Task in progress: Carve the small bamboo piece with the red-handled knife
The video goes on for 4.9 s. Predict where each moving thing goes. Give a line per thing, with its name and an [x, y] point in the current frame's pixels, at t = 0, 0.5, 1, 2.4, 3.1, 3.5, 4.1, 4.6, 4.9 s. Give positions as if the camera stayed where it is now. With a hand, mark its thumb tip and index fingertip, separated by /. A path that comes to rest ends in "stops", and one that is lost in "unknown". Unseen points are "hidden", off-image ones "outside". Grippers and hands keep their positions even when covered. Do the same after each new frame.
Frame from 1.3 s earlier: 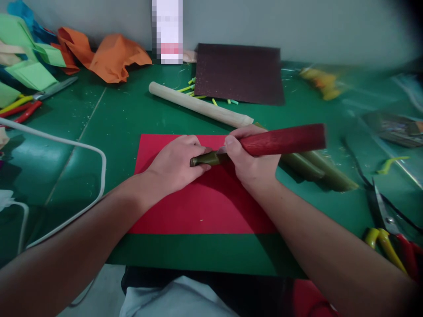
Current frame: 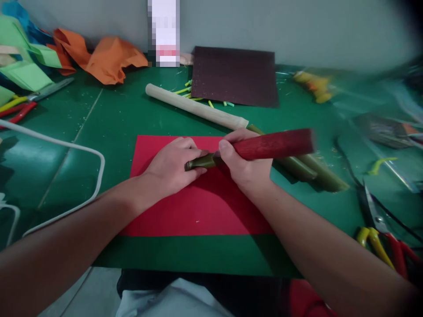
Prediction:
red-handled carving knife: [264, 147] [262, 144] [263, 143] [263, 147] [264, 145] [290, 145] [261, 153] [231, 181] [233, 170]
small green bamboo piece: [204, 162] [204, 160] [205, 160] [205, 160] [205, 159] [211, 156] [210, 160] [242, 166] [246, 205]
left hand: [203, 166]/[207, 157] [203, 166]/[207, 155] [202, 165]/[207, 158] [203, 166]/[206, 157] [203, 165]/[207, 155] [203, 168]/[206, 151] [210, 175]/[196, 168] [203, 163]/[226, 141] [204, 161]/[219, 153]
right hand: [219, 143]/[221, 149] [220, 141]/[222, 144] [222, 140]/[223, 145] [219, 141]/[221, 146] [222, 139]/[223, 145] [242, 126]/[241, 134] [226, 140]/[232, 128] [211, 164]/[210, 150] [213, 171]/[203, 146]

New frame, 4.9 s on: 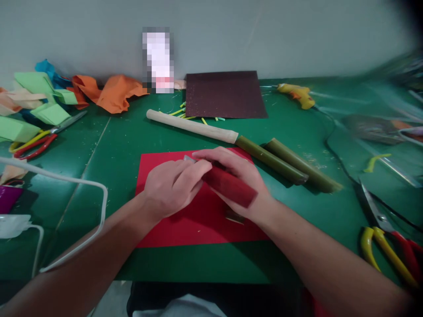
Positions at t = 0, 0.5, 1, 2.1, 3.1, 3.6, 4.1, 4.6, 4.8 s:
red-handled carving knife: [221, 180] [141, 165] [140, 159] [157, 148] [170, 149] [171, 148] [170, 148] [174, 146] [174, 146]
small green bamboo piece: [233, 211] [229, 189] [205, 178] [195, 177] stops
left hand: [198, 174]/[209, 167] [174, 156]/[165, 152] [170, 149]/[171, 150] [182, 155]/[182, 158] [190, 152]/[186, 166] stops
right hand: [204, 183]/[193, 163] [253, 176]/[227, 175] [215, 180]/[211, 171] [202, 183]/[202, 176] [197, 185]/[198, 180] stops

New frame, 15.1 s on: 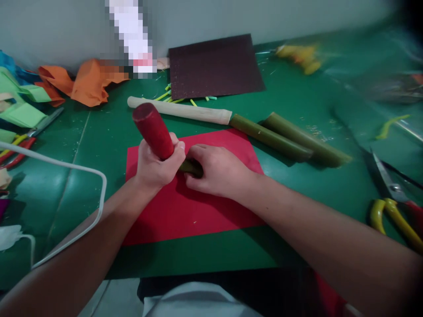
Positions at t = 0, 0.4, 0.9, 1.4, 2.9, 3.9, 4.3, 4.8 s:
red-handled carving knife: [158, 138] [157, 139] [158, 139] [157, 138] [159, 134] [158, 135] [156, 134] [168, 137]

